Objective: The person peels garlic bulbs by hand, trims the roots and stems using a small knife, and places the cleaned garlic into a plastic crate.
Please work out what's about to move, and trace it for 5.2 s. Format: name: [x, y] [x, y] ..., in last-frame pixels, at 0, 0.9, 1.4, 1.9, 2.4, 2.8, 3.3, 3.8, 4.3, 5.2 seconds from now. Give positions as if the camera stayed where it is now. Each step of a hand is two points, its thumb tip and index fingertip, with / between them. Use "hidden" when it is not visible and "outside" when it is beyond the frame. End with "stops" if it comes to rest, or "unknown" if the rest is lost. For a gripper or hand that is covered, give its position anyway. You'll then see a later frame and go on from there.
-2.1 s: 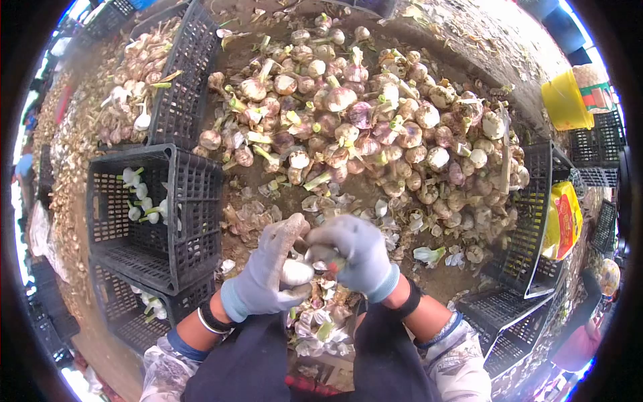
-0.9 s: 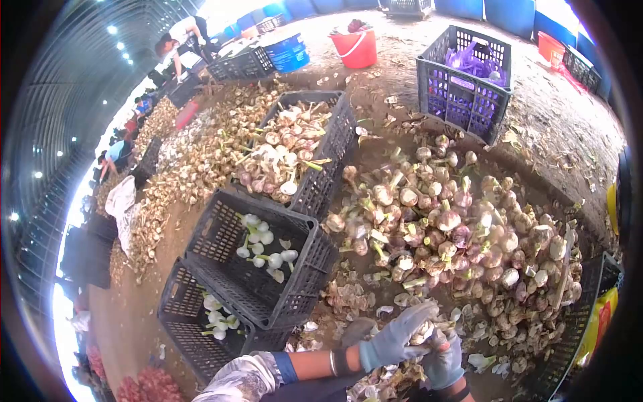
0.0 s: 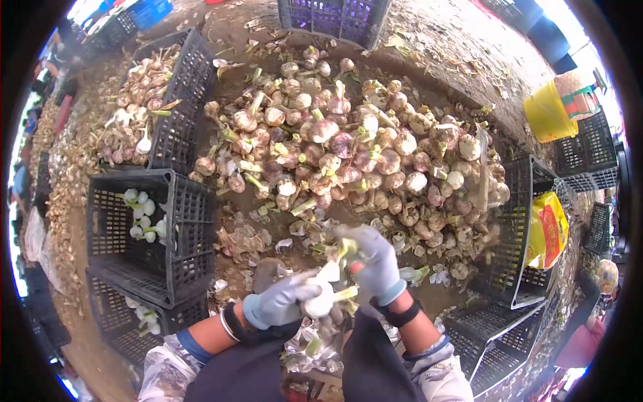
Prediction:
garlic bulb: [320, 299] [344, 250] [328, 270] [317, 281] [323, 271] [345, 265] [339, 278] [310, 276] hidden hidden
garlic bulb: [417, 182] [417, 182] [417, 182] [417, 182] [417, 182] [417, 182] [417, 182] [417, 182] [387, 215] [325, 274]
left hand: [315, 293]/[342, 282] [305, 312]/[310, 292] [313, 298]/[313, 289] [309, 296]/[311, 287] [311, 295]/[315, 284] [298, 288]/[298, 285] [320, 287]/[322, 267] [301, 290]/[308, 245] [116, 295]/[98, 281] [336, 292]/[327, 243]
right hand: [346, 259]/[338, 233] [367, 258]/[362, 249] [348, 284]/[340, 270] [332, 294]/[328, 277] [335, 295]/[329, 279] [374, 274]/[364, 252] [374, 272]/[336, 250] [353, 286]/[332, 250] [418, 191]/[416, 171] [331, 264]/[328, 267]

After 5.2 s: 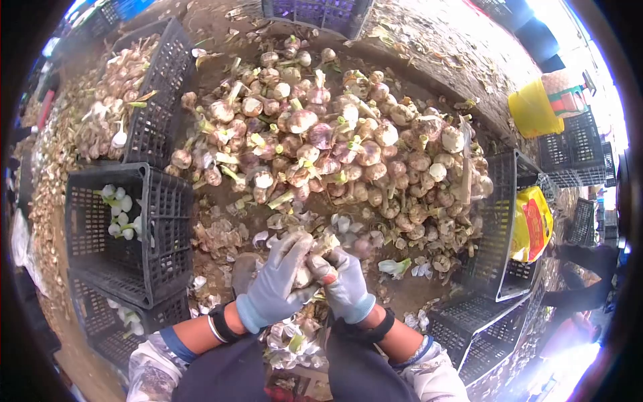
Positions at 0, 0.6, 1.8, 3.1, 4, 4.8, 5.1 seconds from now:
garlic bulb: [304, 269] [299, 300] [309, 262] hidden hidden hidden hidden
garlic bulb: hidden hidden hidden [308, 275] [305, 269] [317, 287] [338, 291]
left hand: [316, 288]/[305, 238] [291, 302]/[317, 277] [296, 297]/[286, 234] [317, 289]/[308, 239] [322, 288]/[305, 239] [304, 279]/[321, 268] [328, 282]/[341, 273]
right hand: [310, 259]/[307, 262] [318, 283]/[306, 260] [339, 255]/[321, 255] [312, 274]/[309, 260] [323, 275]/[329, 269] [341, 282]/[328, 283] [368, 285]/[349, 288]

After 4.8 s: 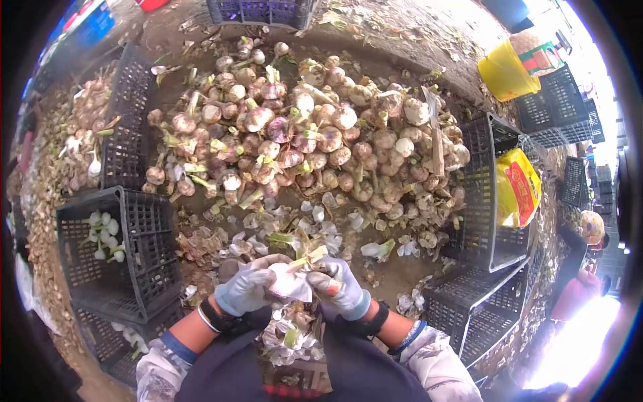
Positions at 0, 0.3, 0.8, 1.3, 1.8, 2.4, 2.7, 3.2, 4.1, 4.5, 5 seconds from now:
garlic bulb: [284, 280] [306, 282] [339, 267] [333, 301] [304, 286] [296, 284] [296, 280] [303, 269] [287, 259] [263, 261] [274, 262]
left hand: [269, 274]/[289, 261] [293, 274]/[311, 264] [346, 275]/[339, 253] [334, 311]/[344, 287] [300, 297]/[317, 266] [303, 309]/[308, 247] [309, 301]/[299, 242] [288, 260]/[290, 251] [261, 242]/[277, 241] [242, 228]/[256, 238] [252, 236]/[271, 242]
right hand: [306, 273]/[295, 275] [335, 273]/[318, 278] [367, 273]/[351, 271] [385, 297]/[351, 293] [361, 281]/[355, 261] [324, 276]/[311, 272] [313, 284]/[311, 270] [325, 265]/[324, 258] [309, 265]/[313, 248] [307, 280]/[307, 269] [308, 259]/[307, 251]

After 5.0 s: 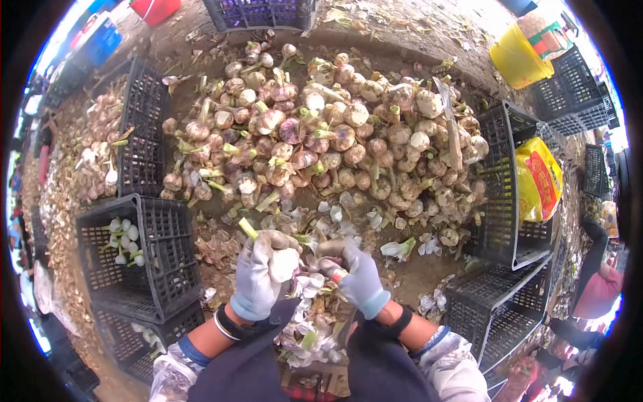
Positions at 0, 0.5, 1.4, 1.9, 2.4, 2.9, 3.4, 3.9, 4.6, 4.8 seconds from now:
garlic bulb: [283, 264] [262, 267] hidden hidden hidden hidden hidden hidden hidden hidden
garlic bulb: hidden hidden hidden [322, 252] [319, 261] [315, 273] [329, 274] [333, 265] [339, 254] [328, 267]
left hand: [260, 238]/[280, 244] [238, 226]/[251, 250] [187, 238]/[179, 213] [332, 272]/[318, 227] [328, 281]/[316, 236] [297, 266]/[331, 256] [320, 279]/[320, 270] [328, 283]/[320, 272] [298, 267]/[292, 246] [312, 285]/[318, 270]
right hand: [320, 260]/[320, 252] [319, 283]/[321, 275] [411, 186]/[417, 184] [358, 251]/[336, 229] [334, 269]/[330, 244] [361, 240]/[368, 211] [352, 255]/[341, 254] [349, 277]/[342, 260] [383, 251]/[362, 241] [357, 259]/[342, 254]

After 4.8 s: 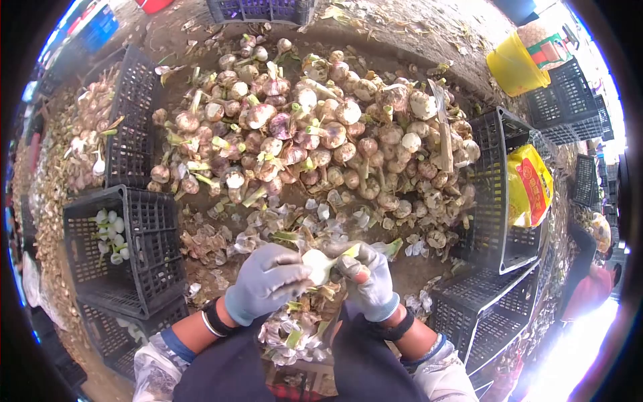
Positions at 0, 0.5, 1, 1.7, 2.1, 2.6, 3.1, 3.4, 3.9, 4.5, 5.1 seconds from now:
garlic bulb: [314, 266] [326, 258] [342, 252] hidden hidden hidden hidden hidden hidden hidden hidden
garlic bulb: hidden hidden hidden hidden [327, 261] [309, 267] [313, 292] [305, 265] [337, 263] stops
left hand: [298, 284]/[304, 268] [254, 239]/[248, 228] [255, 247]/[257, 248] [304, 264]/[304, 249] [337, 287]/[328, 229] [325, 287]/[312, 236] [306, 290]/[332, 275] [314, 278]/[306, 229] [313, 303]/[322, 295] [316, 287]/[325, 278] [304, 278]/[302, 257]
right hand: [345, 259]/[330, 253] [381, 252]/[349, 249] [383, 244]/[366, 241] [386, 209]/[402, 195] [359, 252]/[332, 244] [331, 269]/[323, 265] [340, 282]/[328, 258] [341, 278]/[347, 248] [369, 247]/[357, 242] [341, 290]/[339, 271] [379, 242]/[361, 242]

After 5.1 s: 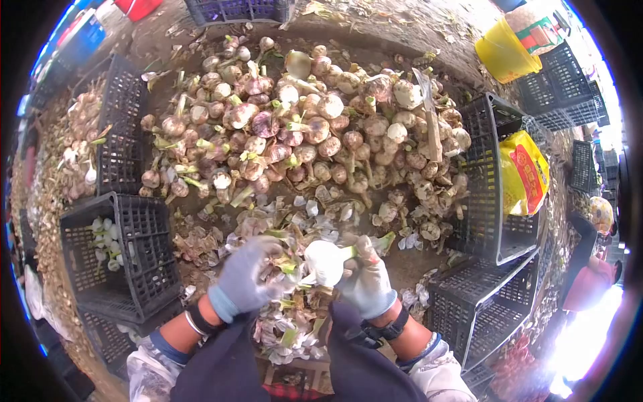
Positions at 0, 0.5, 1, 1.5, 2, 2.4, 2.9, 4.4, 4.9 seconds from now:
garlic bulb: [323, 262] [277, 276] hidden hidden hidden hidden hidden hidden hidden
garlic bulb: [430, 230] [430, 230] [430, 230] [291, 251] [298, 271] [290, 277] [297, 286] [322, 263] hidden
left hand: [287, 276]/[284, 255] [272, 242]/[296, 237] [154, 344]/[147, 335] [312, 270]/[288, 218] [316, 301]/[298, 233] [299, 296]/[297, 242] [294, 296]/[309, 285] [278, 270]/[276, 239] [147, 349]/[136, 340]
right hand: [363, 236]/[345, 237] [337, 290]/[322, 247] [419, 239]/[435, 229] [322, 271]/[327, 236] [313, 268]/[308, 256] [316, 283]/[306, 257] [329, 278]/[323, 248] [356, 274]/[340, 255] [459, 200]/[460, 179]

